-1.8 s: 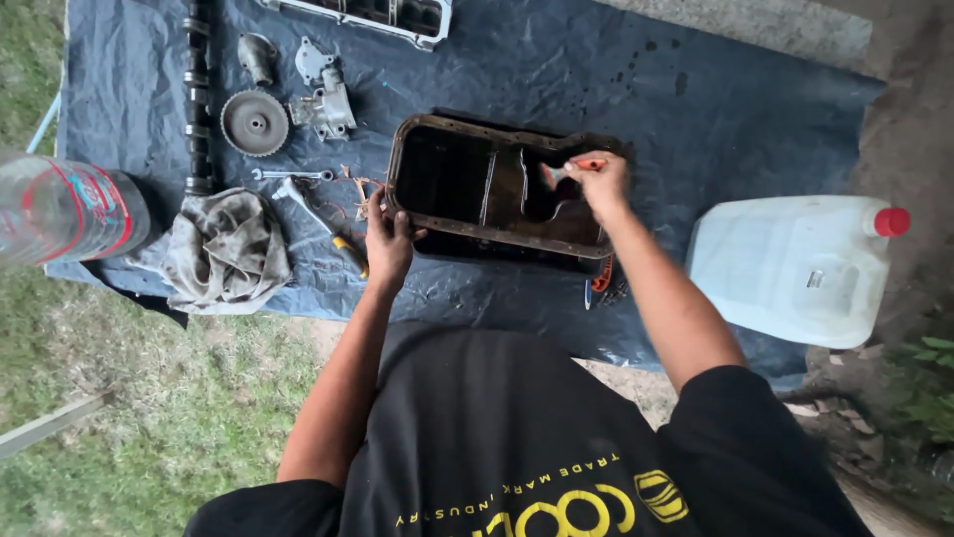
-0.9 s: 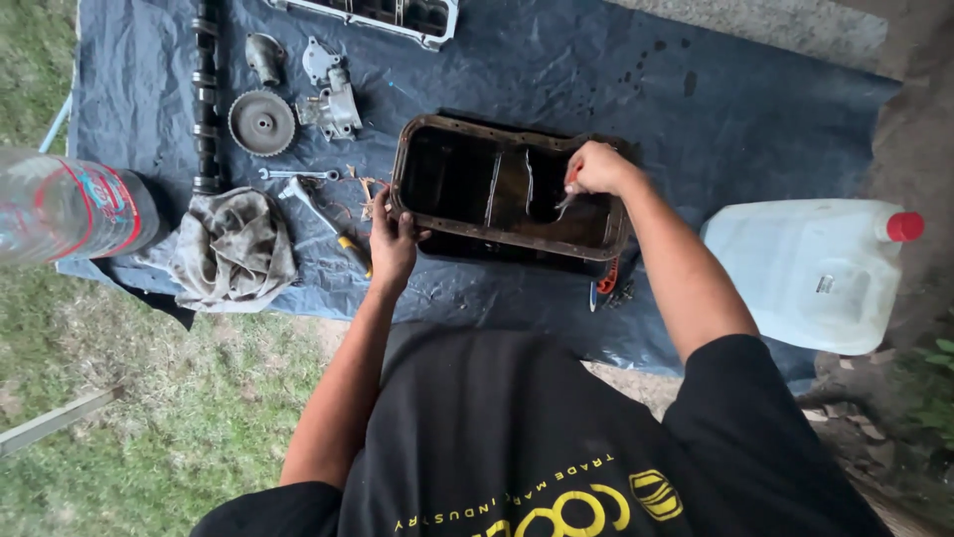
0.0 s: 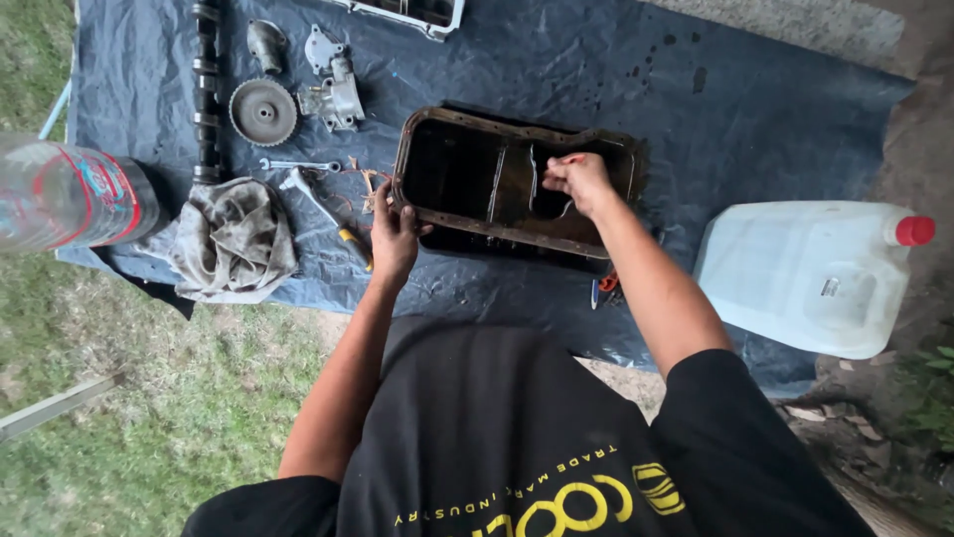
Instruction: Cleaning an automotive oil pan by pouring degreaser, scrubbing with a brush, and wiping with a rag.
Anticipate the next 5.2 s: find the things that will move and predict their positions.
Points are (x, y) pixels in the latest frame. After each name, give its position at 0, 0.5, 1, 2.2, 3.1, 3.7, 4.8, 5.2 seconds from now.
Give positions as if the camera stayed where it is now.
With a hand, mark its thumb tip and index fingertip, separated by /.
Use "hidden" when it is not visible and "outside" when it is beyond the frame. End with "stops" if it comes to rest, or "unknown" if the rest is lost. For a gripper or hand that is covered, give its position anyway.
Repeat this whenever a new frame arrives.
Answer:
orange-handled paintbrush: (560, 167) (573, 178) (558, 174) (553, 172) (624, 187) (596, 205) (602, 214) (604, 229)
right hand: (546, 162)/(553, 166) (567, 184)/(569, 181) (544, 176)/(549, 176) (539, 174)/(546, 175) (632, 186)/(634, 174) (594, 208)/(596, 201) (601, 224)/(598, 215) (602, 241)/(596, 232)

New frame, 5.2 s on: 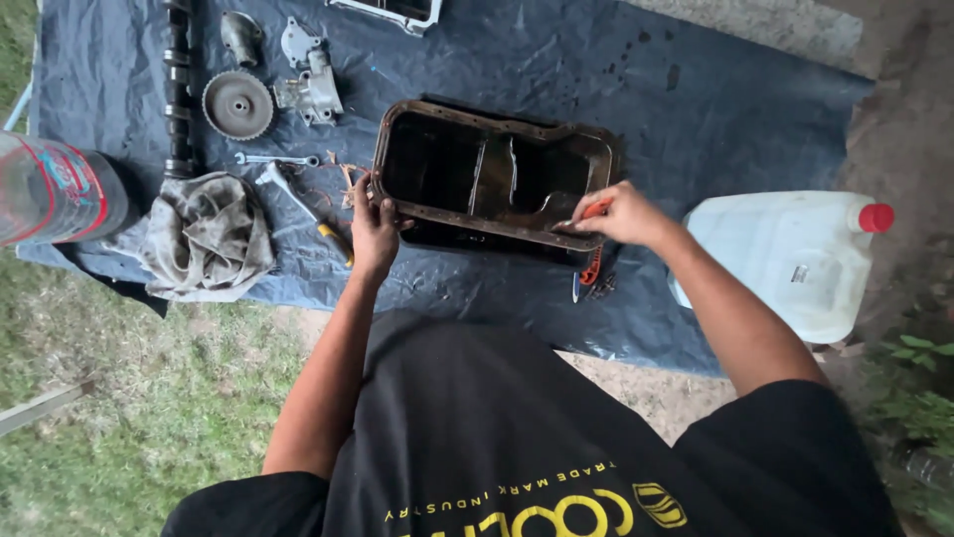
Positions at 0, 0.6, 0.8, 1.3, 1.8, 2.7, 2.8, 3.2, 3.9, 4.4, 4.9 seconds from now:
orange-handled paintbrush: (581, 218) (597, 198) (605, 201) (600, 208) (559, 208) (502, 173) (498, 193) (495, 153) (484, 184) (461, 150) (451, 177)
right hand: (580, 230)/(574, 221) (596, 205)/(597, 194) (598, 202)/(601, 194) (595, 207)/(599, 198) (553, 220)/(550, 213) (493, 180)/(493, 179) (488, 204)/(490, 200) (490, 161)/(489, 158) (481, 199)/(480, 193) (457, 158)/(454, 155) (449, 192)/(443, 185)

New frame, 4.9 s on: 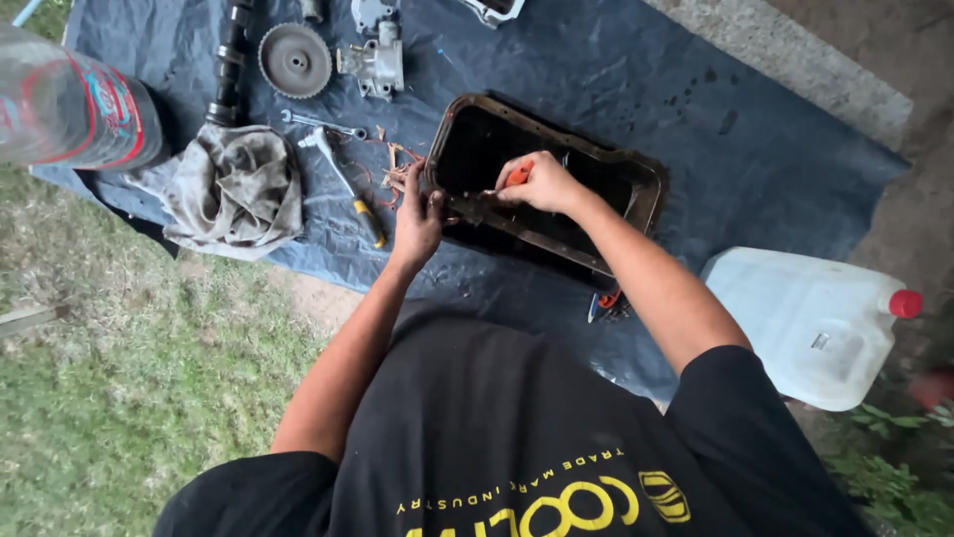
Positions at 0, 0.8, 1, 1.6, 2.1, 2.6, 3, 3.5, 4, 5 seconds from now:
orange-handled paintbrush: (505, 183) (504, 177) (511, 154) (505, 165) (496, 173) (491, 153) (487, 163) (525, 169) (491, 172) (499, 156)
right hand: (500, 198)/(496, 189) (499, 189)/(496, 182) (507, 162)/(505, 160) (501, 171)/(499, 166) (486, 170)/(491, 162) (489, 169)/(481, 167) (481, 182)/(479, 180) (505, 195)/(510, 187) (483, 192)/(485, 187) (491, 155)/(494, 148)

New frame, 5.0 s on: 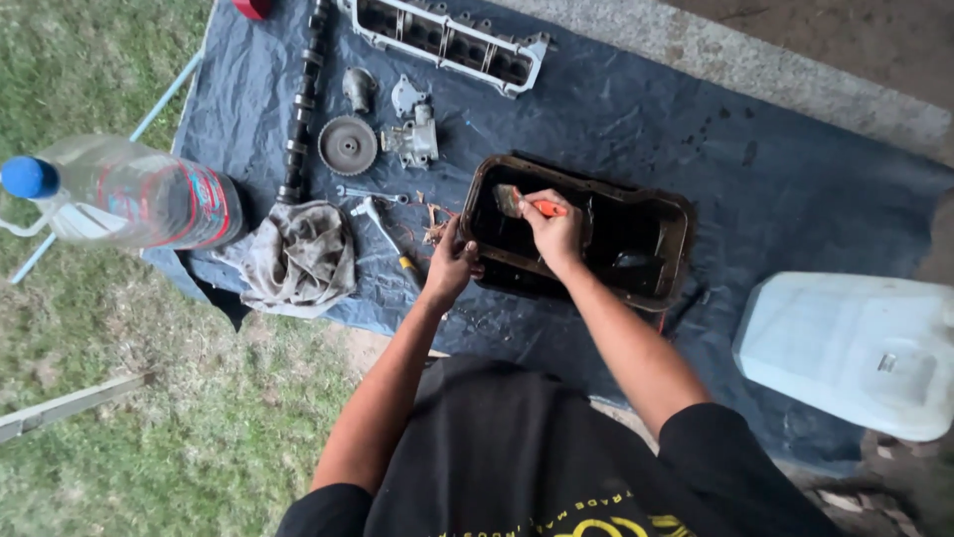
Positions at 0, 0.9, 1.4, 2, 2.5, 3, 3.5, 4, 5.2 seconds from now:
orange-handled paintbrush: (529, 204) (529, 225) (530, 226) (542, 203) (534, 226) (584, 221) (600, 248) (606, 265) (624, 254)
left hand: (474, 241)/(463, 216) (476, 242)/(466, 215) (475, 241)/(465, 214) (475, 241)/(463, 216) (477, 241)/(463, 217) (474, 243)/(456, 223) (569, 217)/(564, 209) (581, 228)/(574, 221) (474, 178)/(544, 183)
right hand: (522, 204)/(525, 198) (519, 222)/(526, 217) (527, 239)/(523, 233) (542, 210)/(542, 207) (535, 234)/(534, 232) (582, 219)/(591, 213) (604, 245)/(612, 243) (597, 261)/(605, 259) (620, 249)/(626, 251)

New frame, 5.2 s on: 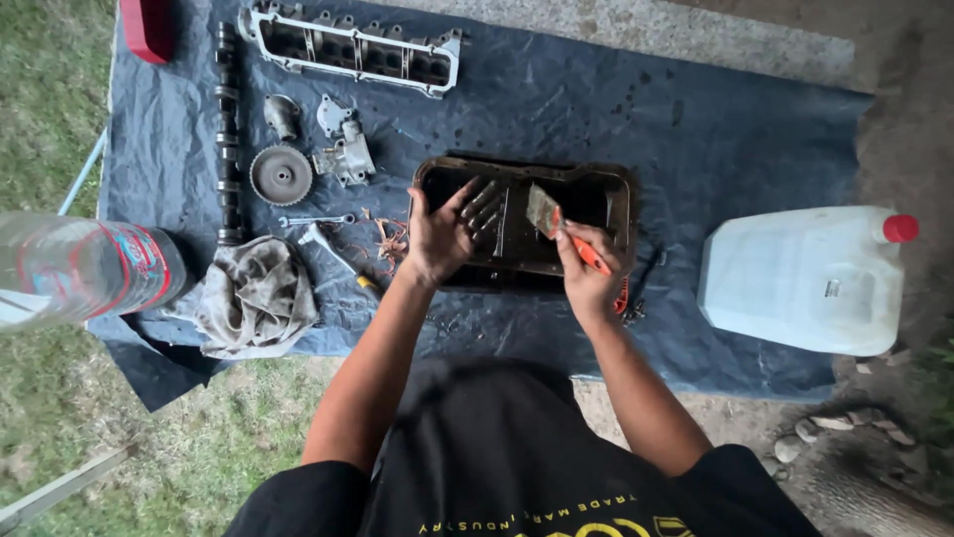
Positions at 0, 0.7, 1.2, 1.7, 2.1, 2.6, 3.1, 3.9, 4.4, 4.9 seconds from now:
orange-handled paintbrush: (563, 233) (596, 244) (604, 246) (615, 231) (638, 228) (593, 240) (617, 238) (584, 319) (595, 304) (601, 298)
stained grey-white rag: (255, 297) (255, 297) (255, 297) (255, 297) (249, 294) (295, 300) (470, 289) (415, 298) (479, 312) (534, 306)
left hand: (408, 185)/(478, 177) (503, 213)/(499, 206) (506, 238)/(507, 209) (385, 221)/(366, 204) (305, 309)/(274, 289) (230, 286)/(259, 285) (371, 217)/(391, 210) (382, 261)/(411, 249) (437, 282)/(474, 264) (522, 279)/(542, 280)
right hand: (558, 228)/(564, 230) (588, 245)/(596, 244) (607, 242)/(615, 244) (628, 229)/(633, 229) (635, 243)/(640, 232) (589, 235)/(592, 232) (636, 240)/(641, 240) (603, 322)/(604, 321) (616, 308)/(609, 303) (634, 312)/(637, 299)

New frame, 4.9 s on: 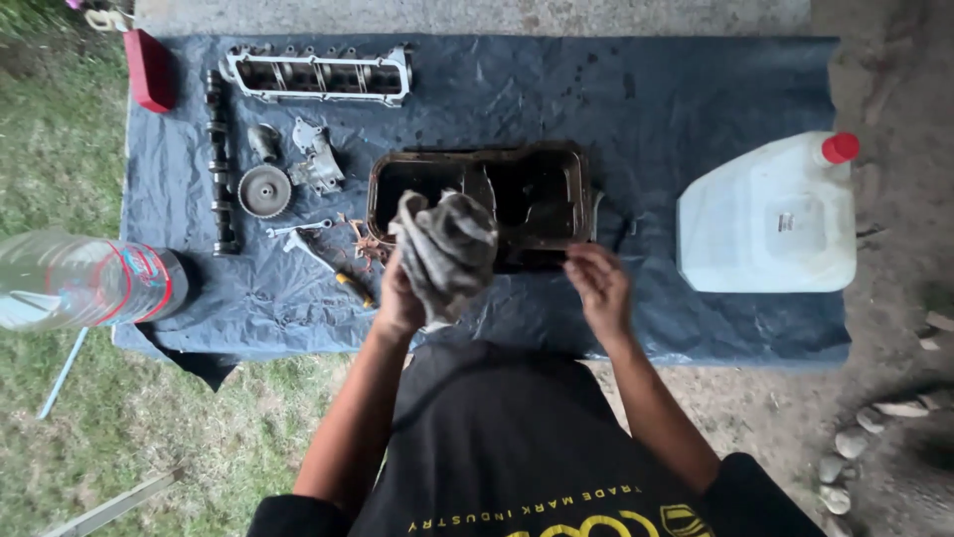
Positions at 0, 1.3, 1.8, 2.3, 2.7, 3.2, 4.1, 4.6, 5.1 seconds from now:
orange-handled paintbrush: (556, 264) (556, 264) (556, 264) (556, 264) (556, 264) (574, 261) (540, 208) (488, 162) (502, 170)
stained grey-white rag: (444, 254) (538, 214) (514, 234) (425, 189) (355, 221) (400, 213) (500, 213) (449, 182) (408, 155)
left hand: (422, 226)/(445, 228) (338, 210)/(475, 143) (517, 326)/(527, 182) (468, 213)/(483, 176) (394, 214)/(405, 174) (389, 242)/(395, 201) (500, 190)/(501, 179) (456, 148)/(441, 143) (439, 137)/(448, 137)
right hand: (566, 263)/(571, 252) (525, 208)/(542, 194) (498, 211)/(504, 177) (436, 222)/(411, 160) (598, 227)/(611, 229) (593, 262)/(596, 260) (519, 221)/(533, 220) (482, 172)/(501, 183) (507, 184)/(522, 164)

